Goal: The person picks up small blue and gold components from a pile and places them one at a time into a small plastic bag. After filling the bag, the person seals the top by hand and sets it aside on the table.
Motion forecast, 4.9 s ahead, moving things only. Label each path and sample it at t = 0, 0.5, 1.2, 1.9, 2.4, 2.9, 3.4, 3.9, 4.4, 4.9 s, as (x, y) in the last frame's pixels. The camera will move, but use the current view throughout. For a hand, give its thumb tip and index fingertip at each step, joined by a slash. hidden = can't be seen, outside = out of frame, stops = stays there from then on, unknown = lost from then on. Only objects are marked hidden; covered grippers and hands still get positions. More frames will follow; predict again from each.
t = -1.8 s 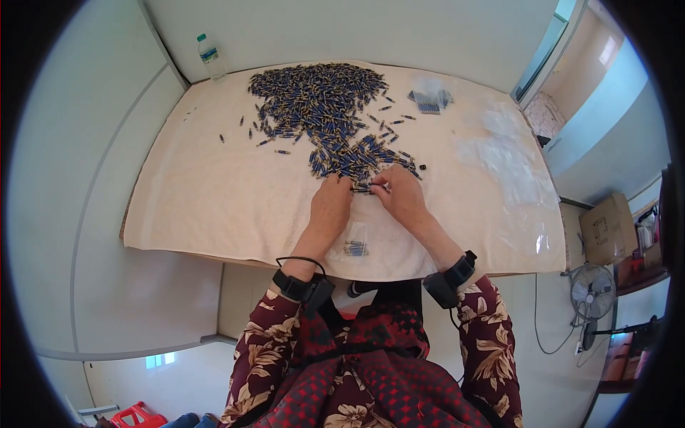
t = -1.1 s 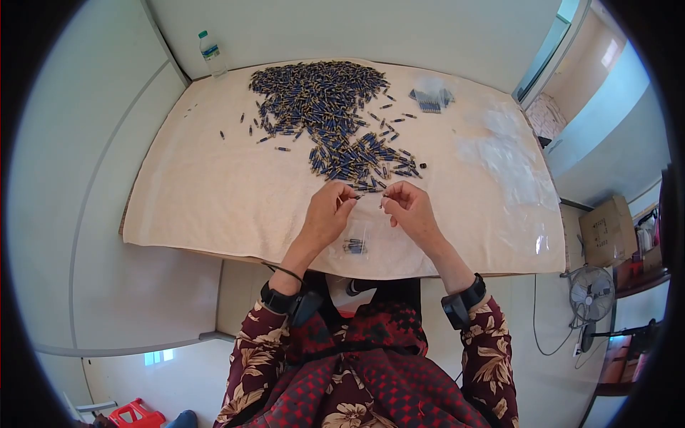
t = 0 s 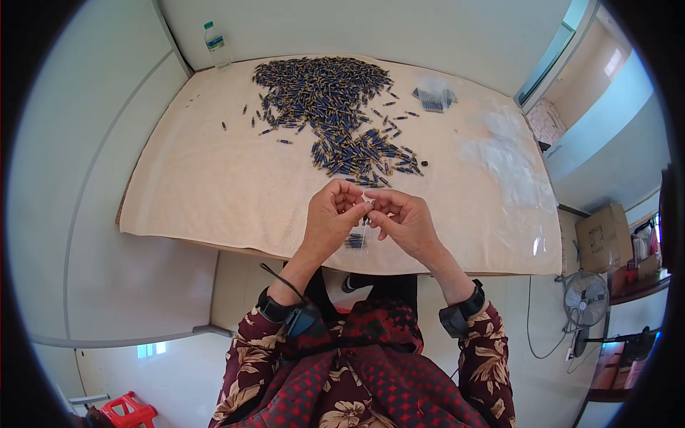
blue and gold component: (364, 213) (373, 213) (371, 225) (376, 234) (362, 229) hidden hidden hidden hidden hidden
blue and gold component: (369, 217) (378, 205) (372, 222) (378, 230) (362, 225) hidden hidden hidden hidden hidden
left hand: (367, 202)/(361, 193) (367, 212)/(371, 212) (366, 226)/(365, 227) (348, 241)/(352, 234) (348, 241)/(352, 234) (345, 240)/(351, 225) (350, 244)/(356, 226) (354, 245)/(359, 230) (356, 243)/(356, 233) (351, 240)/(352, 232)
right hand: (371, 213)/(365, 203) (385, 207)/(382, 198) (382, 221)/(381, 222) (386, 230)/(387, 233) (371, 229)/(372, 229) (369, 234)/(367, 229) (370, 238)/(367, 233) (374, 232)/(369, 227) (374, 233)/(370, 228) (377, 177)/(381, 177)

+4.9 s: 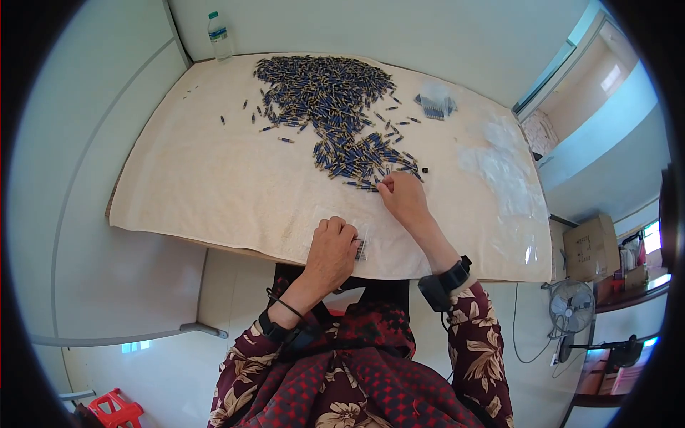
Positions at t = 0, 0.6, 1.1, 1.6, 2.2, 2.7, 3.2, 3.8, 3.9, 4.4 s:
blue and gold component: (379, 184) (386, 179) (378, 189) (372, 203) (356, 220) (364, 218) (365, 226) (387, 242) (385, 240) (375, 232)
blue and gold component: (369, 189) (369, 189) (378, 191) (375, 206) (383, 203) (365, 222) (368, 231) (389, 245) (388, 244) (376, 234)
left hand: (353, 244)/(355, 236) (353, 244)/(355, 236) (353, 245)/(354, 236) (347, 235)/(350, 228) (347, 222)/(348, 221) (354, 223)/(354, 221) (357, 228)/(356, 229) (343, 253)/(348, 240) (344, 257)/(351, 243) (343, 258)/(353, 245)
right hand: (380, 182)/(384, 182) (386, 184)/(388, 181) (380, 195)/(381, 191) (377, 211)/(376, 205) (381, 212)/(379, 208) (366, 225)/(366, 219) (377, 227)/(375, 220) (397, 241)/(398, 242) (395, 239)/(396, 242) (383, 233)/(384, 237)

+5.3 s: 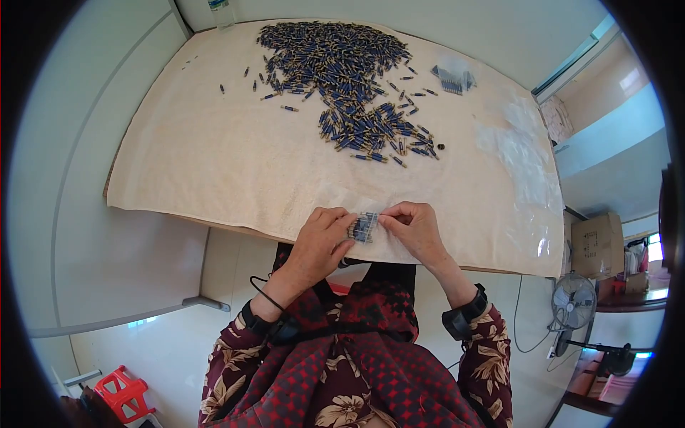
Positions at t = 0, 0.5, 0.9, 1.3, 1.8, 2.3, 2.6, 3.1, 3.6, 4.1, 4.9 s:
left hand: (348, 243)/(355, 217) (339, 249)/(346, 233) (339, 245)/(348, 232) unknown
right hand: (382, 219)/(382, 218) (377, 218)/(379, 218) (378, 218)/(378, 218) (378, 218)/(378, 218) (378, 217)/(378, 217) (378, 216)/(378, 216) (378, 216)/(379, 214) (376, 220)/(378, 216) (378, 219)/(379, 214) (405, 165)/(408, 160) (403, 168)/(403, 161)

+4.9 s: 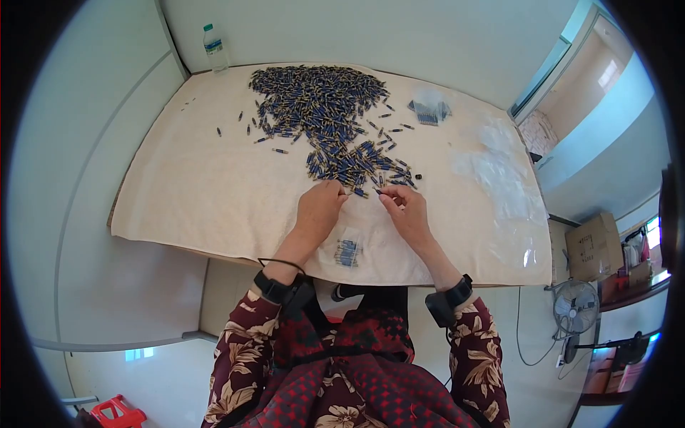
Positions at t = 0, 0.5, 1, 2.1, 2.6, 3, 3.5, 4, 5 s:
blue and gold component: (380, 193) (359, 229) (361, 244) (378, 243) (363, 236) (351, 235) hidden hidden hidden
blue and gold component: (345, 190) (358, 237) (360, 248) (380, 247) (363, 239) (351, 239) hidden hidden hidden
left hand: (344, 199)/(341, 195) (355, 232)/(355, 223) (355, 246)/(353, 241) (339, 245)/(342, 236) (340, 250)/(345, 241) (339, 250)/(343, 242) (337, 252)/(340, 241) (339, 251)/(342, 227) (348, 263)/(345, 230)
right hand: (382, 199)/(381, 193) (365, 233)/(365, 231) (367, 247)/(364, 244) (387, 241)/(387, 243) (371, 237)/(371, 238) (361, 238)/(362, 235) (359, 238)/(361, 235) (366, 253)/(369, 237) (368, 261)/(369, 243)

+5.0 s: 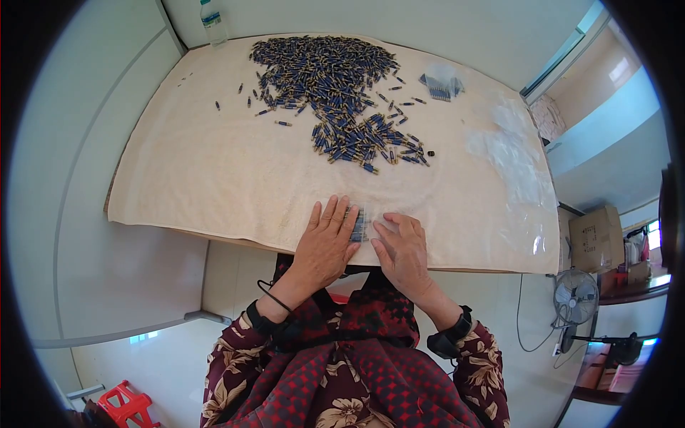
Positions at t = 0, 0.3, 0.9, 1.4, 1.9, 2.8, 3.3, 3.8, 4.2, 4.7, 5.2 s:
small clear plastic bag: (359, 225) (358, 225) (361, 225) (364, 225) (366, 220) (362, 219) (359, 221) (356, 224) (356, 227) (352, 228) (347, 214)
left hand: (357, 245)/(354, 209) (357, 245)/(355, 209) (357, 246)/(354, 208) (352, 242)/(378, 217) (349, 240)/(375, 228) (360, 240)/(371, 221) (346, 223)/(362, 201) (351, 218)/(349, 201) (355, 220)/(346, 205) (347, 218)/(338, 214) (338, 202)/(332, 197)
right hand: (378, 243)/(380, 224) (373, 242)/(372, 222) (375, 245)/(376, 226) (383, 235)/(380, 222) (390, 229)/(378, 217) (388, 231)/(378, 217) (388, 229)/(376, 217) (390, 225)/(377, 212) (394, 223)/(383, 207) (383, 233)/(384, 213) (363, 223)/(367, 204)

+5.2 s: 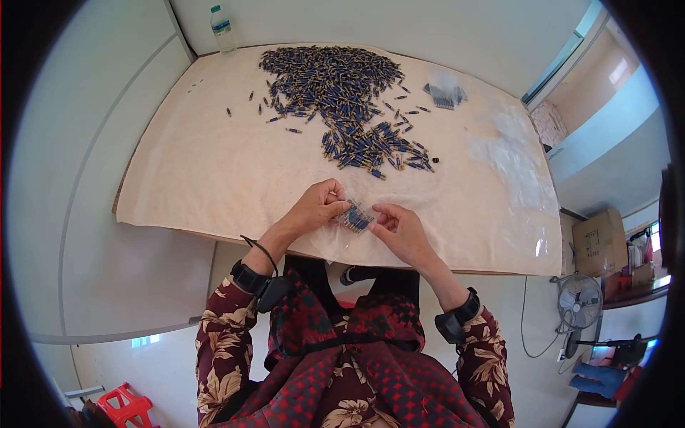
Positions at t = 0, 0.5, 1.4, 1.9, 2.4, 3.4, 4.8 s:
left hand: (347, 206)/(341, 201) (351, 207)/(353, 201) (357, 213)/(368, 210) (354, 206)/(366, 214) (351, 209)/(365, 216) (356, 216)/(365, 212) (359, 238)/(364, 231)
right hand: (372, 226)/(375, 208) (368, 218)/(368, 213) (373, 220)/(372, 208) (375, 216)/(373, 207) (389, 210)/(382, 209) (374, 210)/(375, 204) (370, 208)/(361, 187)

